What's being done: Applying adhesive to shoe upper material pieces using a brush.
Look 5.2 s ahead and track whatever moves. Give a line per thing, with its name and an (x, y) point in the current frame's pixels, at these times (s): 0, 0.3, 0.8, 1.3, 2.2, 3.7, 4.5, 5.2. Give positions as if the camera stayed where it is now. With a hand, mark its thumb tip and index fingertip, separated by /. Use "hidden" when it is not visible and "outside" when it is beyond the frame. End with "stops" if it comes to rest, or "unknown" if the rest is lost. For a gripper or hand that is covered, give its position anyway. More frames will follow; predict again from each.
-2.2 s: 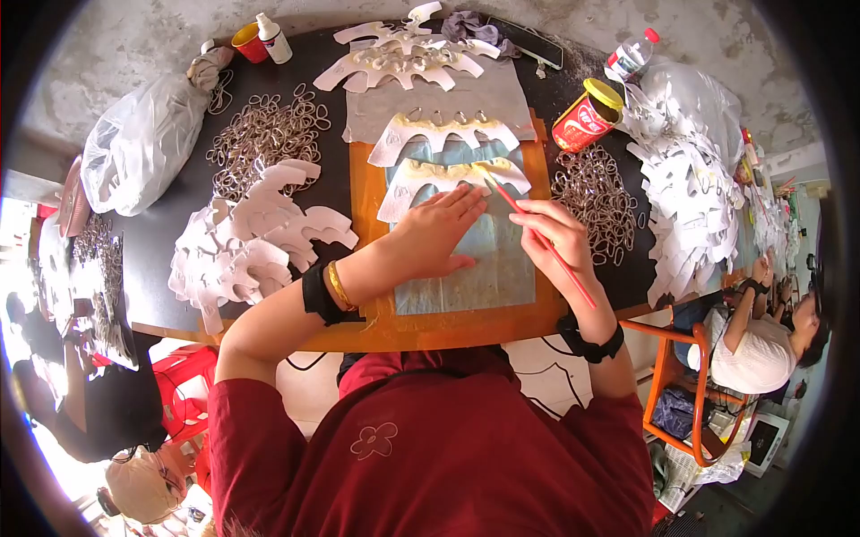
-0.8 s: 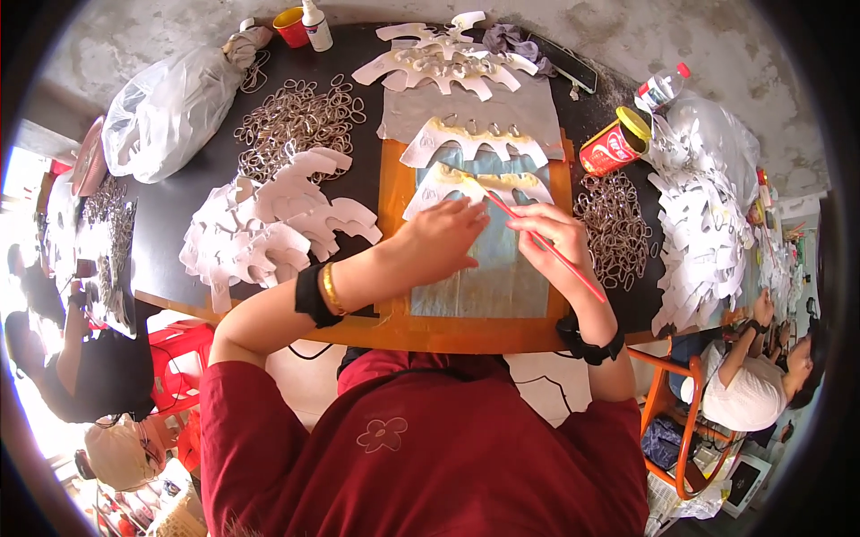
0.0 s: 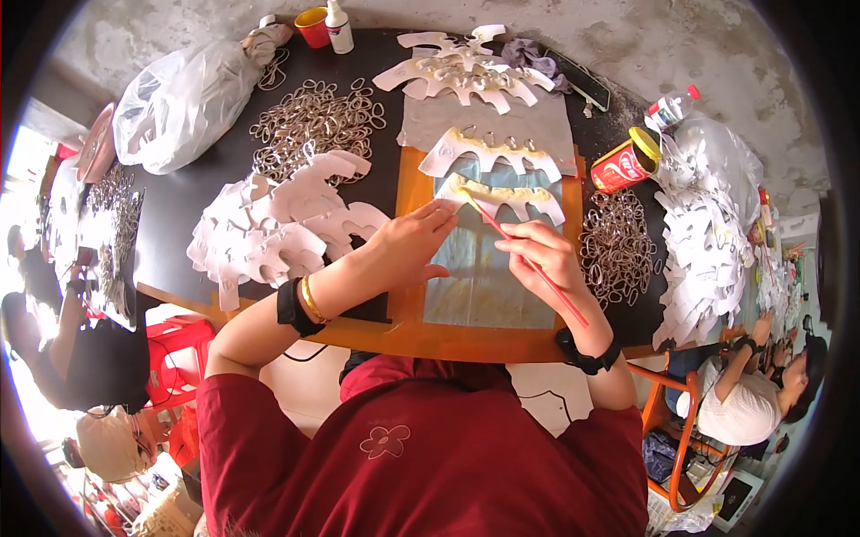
red-handled glue brush: (521, 254) (516, 241) (605, 288) (660, 364) (650, 371) (615, 330) (603, 346) (588, 329)
black smartphone: (582, 83) (582, 83) (582, 83) (582, 83) (602, 53) (234, 145) stops
left hand: (442, 269)/(455, 218) (440, 269)/(454, 216) (408, 293)/(437, 251) (554, 48)/(557, 44) (584, 53)/(580, 47) (221, 163)/(216, 158) (240, 160)/(216, 150) (235, 176)/(203, 151)
right hand: (515, 253)/(504, 244) (505, 233)/(490, 225) (607, 289)/(601, 286) (664, 387)/(665, 375) (652, 390)/(654, 376) (627, 361)/(628, 351) (616, 377)/(617, 363) (603, 355)/(602, 340)

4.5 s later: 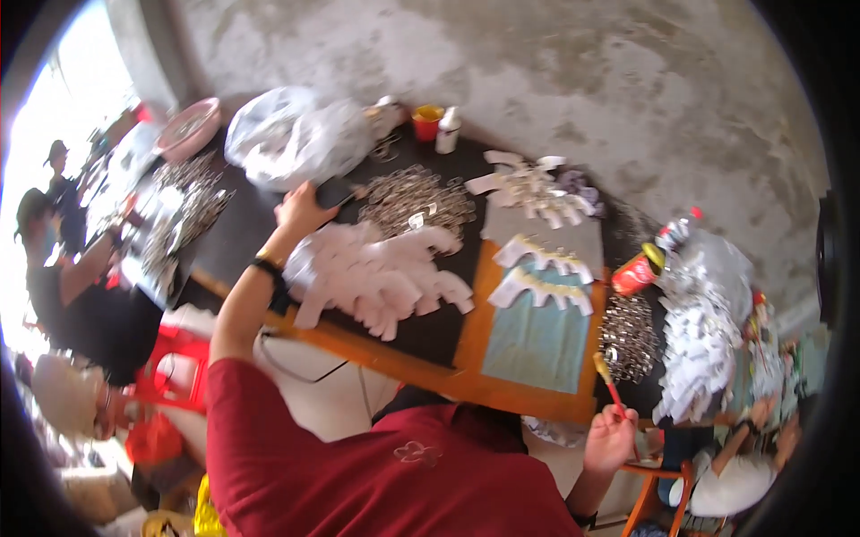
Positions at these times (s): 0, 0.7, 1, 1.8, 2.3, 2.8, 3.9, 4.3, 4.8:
red-handled glue brush: (617, 400) (605, 388) (608, 381) (640, 405) (679, 356) (654, 389) (620, 329) (618, 332) (613, 338)
black smartphone: (331, 193) (325, 199) (338, 198) (315, 207) stops
left hand: (336, 210)/(314, 192) (325, 222)/(301, 189) (351, 212)/(346, 188) (562, 351)/(600, 349) (530, 349)/(543, 336) (593, 360)/(597, 353) (525, 261)/(522, 260) (523, 273)/(522, 271) (521, 273)/(523, 269)
right hand: (627, 424)/(628, 413) (617, 407)/(616, 395) (620, 404)/(618, 393) (648, 423)/(648, 412) (678, 376)/(677, 361) (651, 398)/(653, 384) (611, 357)/(612, 325) (608, 364)/(606, 329) (606, 372)/(603, 336)

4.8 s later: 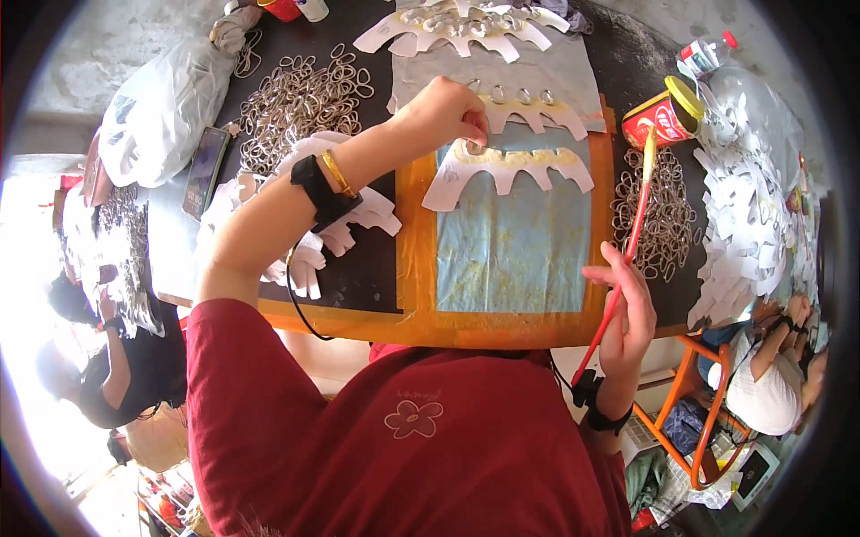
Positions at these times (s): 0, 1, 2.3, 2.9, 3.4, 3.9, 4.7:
red-handled glue brush: (630, 252) (645, 297) (647, 307) (594, 117) (493, 108) (492, 111) (644, 271)
left hand: (479, 140)/(481, 132) (457, 140)/(461, 122) (439, 121)/(453, 109) (415, 210)/(427, 192) (422, 217)/(432, 200) (434, 206)/(440, 193) (429, 196)/(438, 184)
right hand: (619, 300)/(612, 255) (630, 326)/(633, 296) (635, 332)/(632, 306) (548, 140)/(548, 134) (486, 142)/(493, 135) (490, 143)/(496, 137) (620, 280)/(628, 273)

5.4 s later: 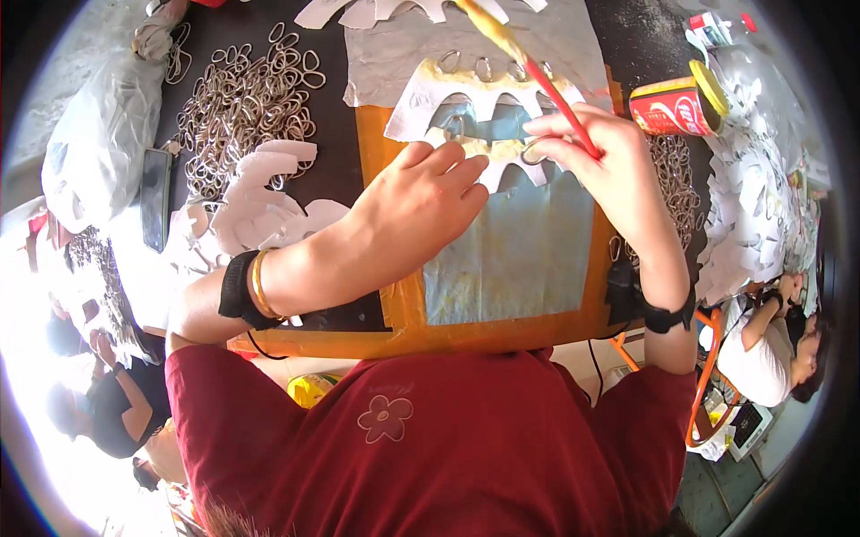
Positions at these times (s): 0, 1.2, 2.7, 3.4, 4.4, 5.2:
red-handled glue brush: (558, 101) (494, 111) (576, 81) (569, 176) (577, 176) (573, 186)
metal D-ring: (532, 153) (487, 139) stops
metal D-ring: hidden hidden (309, 79) (523, 137) (516, 144) (520, 146)
left hand: (448, 213)/(458, 200) (453, 197)/(468, 181) (313, 77)/(313, 69) (520, 135)/(523, 124) (510, 141)/(516, 131) (509, 149)/(520, 140)
right hand: (545, 145)/(543, 133) (501, 141)/(515, 130) (545, 113)/(536, 103) (555, 203)/(543, 190) (557, 209)/(540, 191) (559, 217)/(541, 199)

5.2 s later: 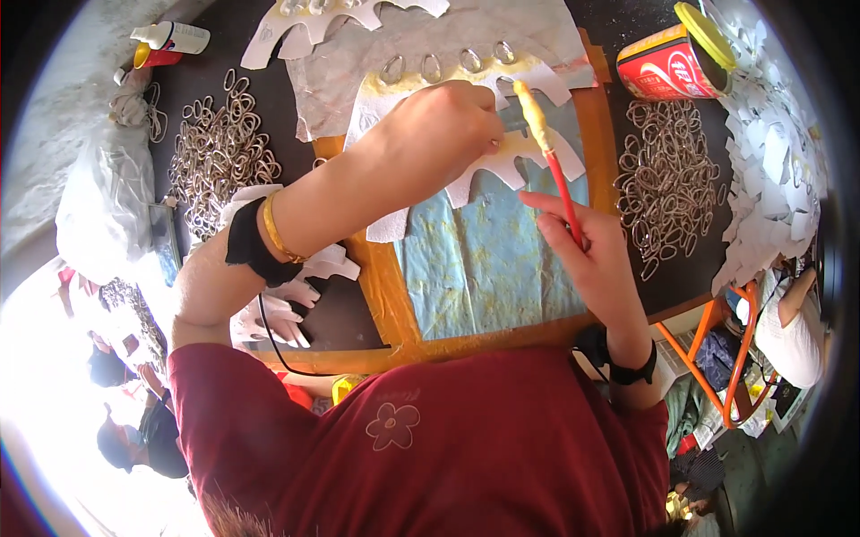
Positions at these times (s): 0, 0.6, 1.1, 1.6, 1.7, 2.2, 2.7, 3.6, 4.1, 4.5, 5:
red-handled glue brush: (559, 181) (585, 222) (606, 229) (613, 219) (611, 215) (583, 175) (585, 177) (586, 178) (684, 209) (658, 251) (822, 244)
metal D-ring: hidden (326, 166) (355, 135) (528, 129) (522, 129) (520, 129) (520, 129) (525, 133) (523, 126) stops
left hand: (483, 150)/(492, 138) (321, 177)/(318, 158) (344, 142)/(346, 123) (529, 118)/(525, 115) (520, 117)/(522, 110) (515, 113)/(517, 110) (514, 114)/(517, 106) (519, 136)/(525, 126) (438, 108)/(470, 78) (456, 280)/(466, 228) (453, 268)/(468, 215)
right hand: (545, 220)/(526, 200) (557, 245)/(541, 227) (579, 255)/(564, 230) (588, 245)/(573, 220) (588, 242)/(574, 218) (564, 202)/(549, 165) (559, 195)/(542, 161) (556, 201)/(546, 162) (676, 237)/(681, 180) (676, 276)/(648, 232) unknown

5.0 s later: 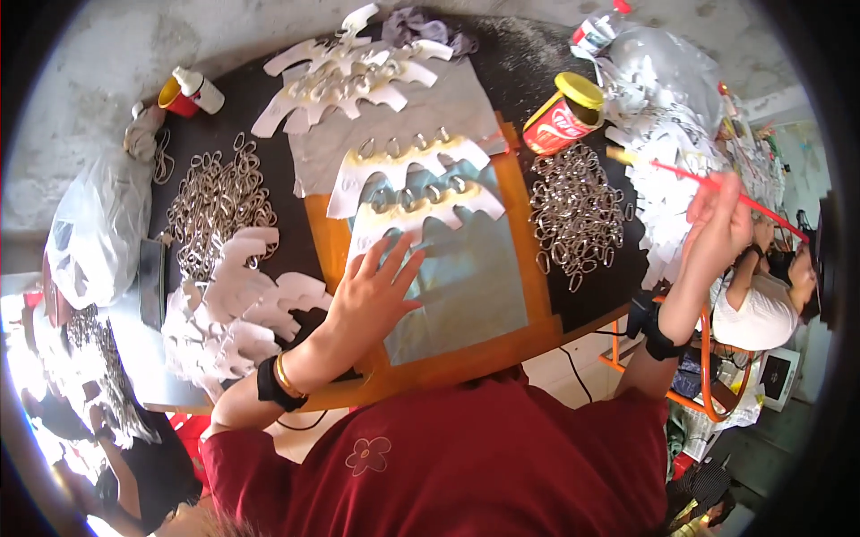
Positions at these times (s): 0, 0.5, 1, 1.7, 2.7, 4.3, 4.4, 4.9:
red-handled glue brush: (712, 187) (661, 131) (630, 153) (704, 157) (526, 231) (573, 194) (574, 202) (643, 227)
white scalloped shoe upper piece: hidden hidden hidden hidden hidden (241, 340) (256, 354) (469, 246)
right hand: (729, 180)/(710, 171) (639, 113)/(629, 115) (643, 152)/(630, 147) (719, 200)/(709, 157) (513, 227)/(503, 215) (600, 209)/(581, 197) (610, 218)/(592, 210) (667, 235)/(655, 223)

